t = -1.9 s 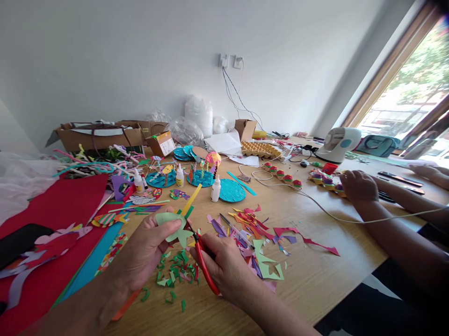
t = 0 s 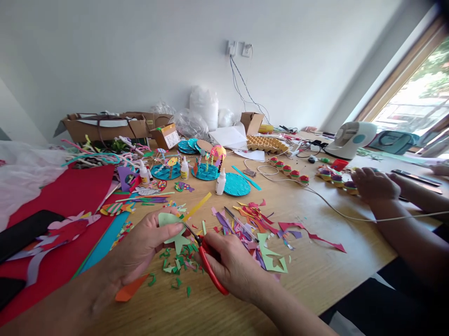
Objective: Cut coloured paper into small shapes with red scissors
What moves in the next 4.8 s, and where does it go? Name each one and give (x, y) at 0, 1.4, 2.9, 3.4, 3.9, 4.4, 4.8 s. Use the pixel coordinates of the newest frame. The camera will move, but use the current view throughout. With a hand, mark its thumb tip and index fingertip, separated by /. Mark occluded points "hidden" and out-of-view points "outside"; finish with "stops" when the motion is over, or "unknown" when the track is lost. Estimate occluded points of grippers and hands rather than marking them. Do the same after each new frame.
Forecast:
red scissors: (205, 255) (206, 262) (205, 262) (205, 264) (206, 263) (211, 235) (198, 218)
green striped paper fish: (174, 230) (173, 242) (173, 244) (174, 246) (174, 247) (170, 234) (173, 239)
yellow paper strip: (197, 207) (200, 222) (195, 232) stops
left hand: (188, 224)/(185, 225) (187, 240)/(185, 237) (182, 233)/(177, 240) (184, 237)/(180, 246) (185, 239)/(179, 247) (171, 241)/(177, 241) (169, 248)/(182, 246)
right hand: (197, 251)/(207, 260) (197, 262)/(210, 271) (199, 262)/(212, 267) (195, 265)/(210, 269) (197, 262)/(211, 270) (201, 228)/(203, 243) (185, 238)/(187, 222)

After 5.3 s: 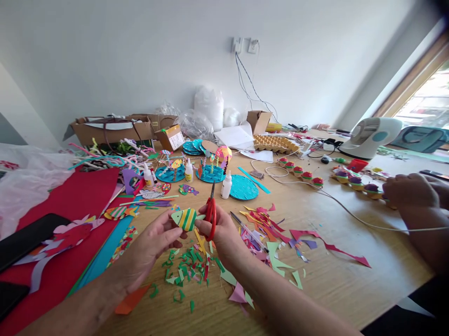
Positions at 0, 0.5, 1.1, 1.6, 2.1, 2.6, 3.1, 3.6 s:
red scissors: (211, 216) (208, 219) (203, 226) (202, 231) (200, 232) (201, 232) (201, 230) (228, 208)
green striped paper fish: (187, 219) (181, 224) (184, 231) (169, 239) (113, 209) (115, 212) (119, 213) (119, 213)
left hand: (183, 226)/(189, 217) (182, 230)/(186, 226) (181, 234)/(181, 232) (171, 236)/(170, 236) (118, 206)/(115, 209) (118, 208)/(119, 206) (74, 176)/(75, 171) (165, 239)/(173, 237)
right hand: (194, 222)/(201, 214) (192, 226)/(199, 220) (189, 236)/(194, 223) (187, 241)/(192, 230) (183, 244)/(192, 232) (183, 243)/(191, 233) (185, 241)/(192, 231) (211, 211)/(216, 205)

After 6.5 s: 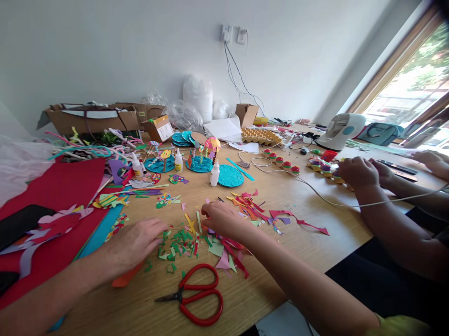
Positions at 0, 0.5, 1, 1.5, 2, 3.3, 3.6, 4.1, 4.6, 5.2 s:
yellow paper strip: (189, 223) (185, 216) (198, 225) (178, 220) (175, 214) (172, 216) (173, 218) (176, 221) (177, 221) (170, 203)
short pale yellow paper strip: (199, 220) hidden hidden hidden hidden (197, 213) (197, 212) (197, 210) (178, 216) (172, 200)
left hand: (161, 234)/(168, 236) (139, 184)/(143, 180) (134, 177)/(138, 172) (180, 208)/(178, 213) (178, 212)/(177, 211) (174, 209)/(170, 206) (176, 209)/(172, 208) (179, 214)/(174, 214) (179, 214)/(176, 213) (173, 209)/(171, 203)
right hand: (205, 221)/(203, 217) (187, 221)/(188, 217) (192, 216)/(191, 216) (186, 216)/(181, 220) (179, 217)/(176, 214) (198, 222)/(199, 215) unknown

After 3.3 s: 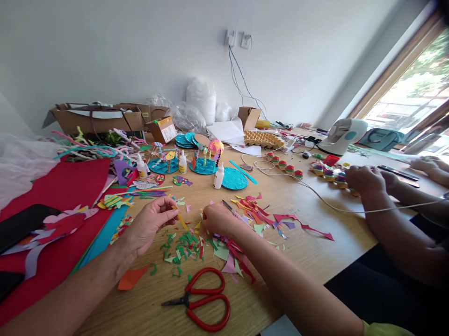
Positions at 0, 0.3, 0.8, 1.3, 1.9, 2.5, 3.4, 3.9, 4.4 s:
yellow paper strip: (180, 218) (181, 221) (184, 224) (185, 224) (178, 206) (148, 185) (145, 194) stops
short pale yellow paper strip: (201, 216) (202, 214) (202, 213) (185, 219) (179, 203) (149, 185) hidden hidden hidden
pile of small green paper scraps: (184, 246) (184, 246) (184, 246) (184, 246) (184, 246) (184, 246) (184, 246) (188, 248) (198, 247)
left hand: (182, 211)/(177, 209) (183, 212)/(179, 210) (187, 217)/(181, 217) (186, 217)/(183, 216) (180, 211)/(178, 206) (151, 179)/(147, 180) (164, 244)/(174, 229) (173, 259)/(186, 244) (191, 244)/(188, 252)

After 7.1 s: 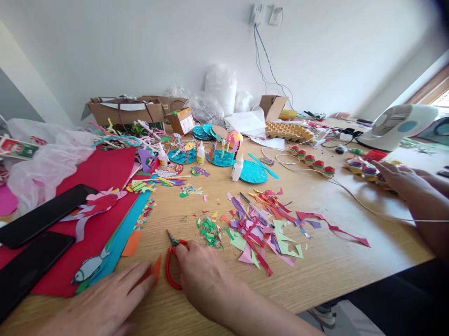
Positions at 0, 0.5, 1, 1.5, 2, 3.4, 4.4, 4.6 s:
red scissors: (173, 259) (216, 251) (190, 241) (246, 237) (258, 235) (247, 263) (229, 253) (229, 253)
orange paper piece: (156, 269) (156, 269) (156, 269) (156, 269) hidden (211, 213) (217, 214) (218, 215)
pile of small green paper scraps: (210, 231) (225, 229) (232, 226) stops
right hand: (188, 271)/(181, 265) (229, 259)/(221, 255) (200, 250)/(196, 249) (246, 245)/(235, 231) (262, 239)/(248, 227) (232, 257)/(241, 266) (218, 242)/(225, 255) (218, 241)/(225, 255)

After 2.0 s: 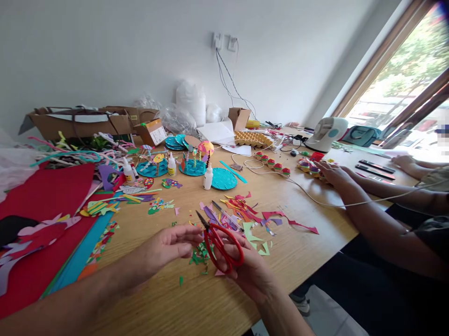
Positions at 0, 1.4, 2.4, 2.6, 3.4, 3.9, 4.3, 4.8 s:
red scissors: (220, 244) (212, 275) (195, 268) (195, 268) (196, 270) (194, 269) (190, 271) (187, 273)
orange paper piece: hidden (170, 229) (174, 230) (174, 231) (173, 235) (171, 236) (166, 241) (161, 245)
left hand: (193, 243)/(205, 231) (174, 223)/(172, 219) (182, 227)/(174, 218) (183, 229)/(176, 220) (182, 231)/(174, 220) (177, 233)/(174, 242) (175, 240)/(175, 247) (171, 242)/(166, 253)
right hand: (224, 247)/(213, 236) (199, 272)/(209, 279) (184, 258)/(193, 271) (185, 257)/(193, 271) (184, 257)/(195, 277) (184, 259)/(192, 279) (181, 261)/(188, 280) (177, 264)/(187, 281)

